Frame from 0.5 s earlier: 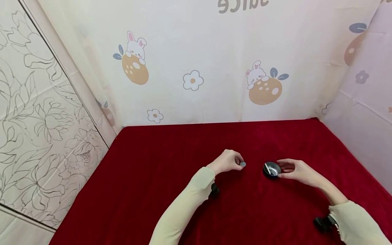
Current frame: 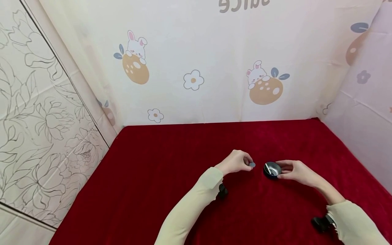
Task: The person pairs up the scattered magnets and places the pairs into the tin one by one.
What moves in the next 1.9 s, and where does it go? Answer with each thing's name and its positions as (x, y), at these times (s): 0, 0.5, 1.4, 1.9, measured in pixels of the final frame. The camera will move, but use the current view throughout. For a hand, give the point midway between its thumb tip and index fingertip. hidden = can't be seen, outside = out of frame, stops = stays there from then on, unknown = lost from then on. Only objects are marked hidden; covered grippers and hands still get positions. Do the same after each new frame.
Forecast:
pair of round grey magnets: (252, 165) (261, 165) (271, 166) (274, 165)
left hand: (259, 167) (268, 167) (279, 169) (281, 165)

